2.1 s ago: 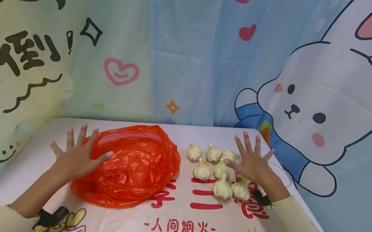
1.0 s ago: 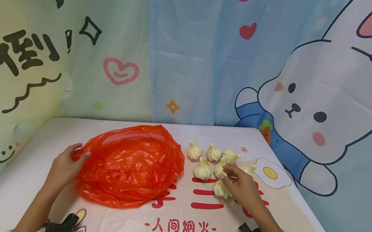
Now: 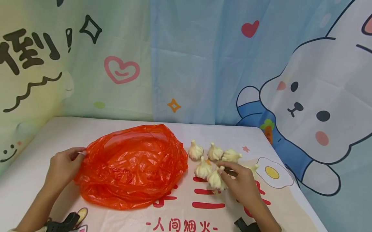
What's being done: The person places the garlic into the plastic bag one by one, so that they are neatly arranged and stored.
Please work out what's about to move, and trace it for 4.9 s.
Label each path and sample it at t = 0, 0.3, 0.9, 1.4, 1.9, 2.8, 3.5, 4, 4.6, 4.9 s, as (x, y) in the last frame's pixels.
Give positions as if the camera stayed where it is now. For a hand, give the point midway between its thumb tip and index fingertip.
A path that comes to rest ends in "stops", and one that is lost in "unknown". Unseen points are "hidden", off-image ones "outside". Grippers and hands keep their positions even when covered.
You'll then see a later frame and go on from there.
white garlic bulb: (216, 180) (202, 167) (173, 154) (152, 146) (141, 145) (135, 145) stops
right hand: (221, 165) (208, 155) (179, 141) (158, 134) (146, 133) (142, 133) (142, 135) (146, 130) (148, 138) (157, 147)

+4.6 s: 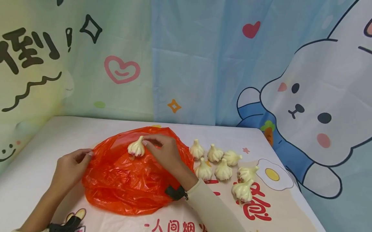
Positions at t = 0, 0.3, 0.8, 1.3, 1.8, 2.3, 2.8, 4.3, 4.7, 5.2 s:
white garlic bulb: (203, 171) (203, 171) (203, 171) (203, 171) (203, 171) (202, 171) (197, 156) (163, 144) (157, 148) (154, 151)
right hand: (149, 140) (158, 149) (180, 155) (205, 151) (205, 157) (206, 157) (204, 145) (170, 132) (163, 135) (160, 140)

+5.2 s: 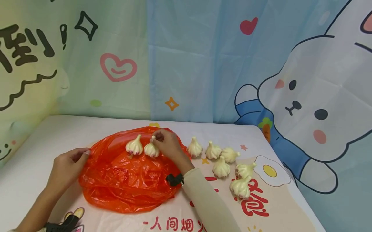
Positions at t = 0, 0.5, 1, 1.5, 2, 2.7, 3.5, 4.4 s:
right hand: (157, 138) (156, 137) (159, 135) (164, 136) (178, 133) (197, 130) (196, 136) (201, 129)

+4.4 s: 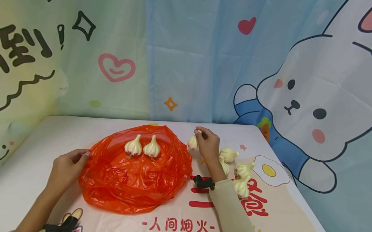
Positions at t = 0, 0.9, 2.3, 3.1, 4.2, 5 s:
white garlic bulb: (194, 142) (173, 136) (164, 148) stops
right hand: (200, 129) (179, 123) (168, 134) (169, 133) (169, 135) (174, 130)

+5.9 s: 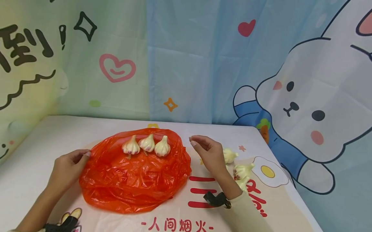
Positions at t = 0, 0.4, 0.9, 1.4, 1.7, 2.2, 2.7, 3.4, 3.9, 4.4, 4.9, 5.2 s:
white garlic bulb: (242, 186) (242, 186) (242, 186) (242, 186) (242, 186) (242, 186) (237, 189) (232, 177) (213, 170) (198, 162) (186, 152) (179, 148)
right hand: (196, 139) (204, 150) (219, 164) (245, 168) (250, 170) (250, 171) (245, 175) (241, 163) (222, 157) (208, 150) (196, 139) (190, 135)

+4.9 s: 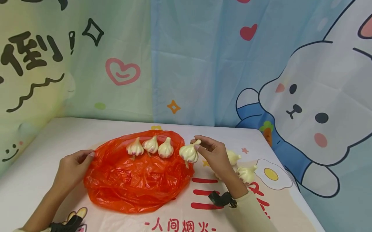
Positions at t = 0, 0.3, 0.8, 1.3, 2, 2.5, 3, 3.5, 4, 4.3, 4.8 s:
white garlic bulb: (189, 153) (182, 149) (173, 148) (158, 147) (143, 151) (132, 155) (125, 159) stops
right hand: (199, 140) (193, 136) (183, 136) (168, 134) (151, 140) (140, 143) (133, 148) (128, 151) (130, 149) (132, 144) (135, 147)

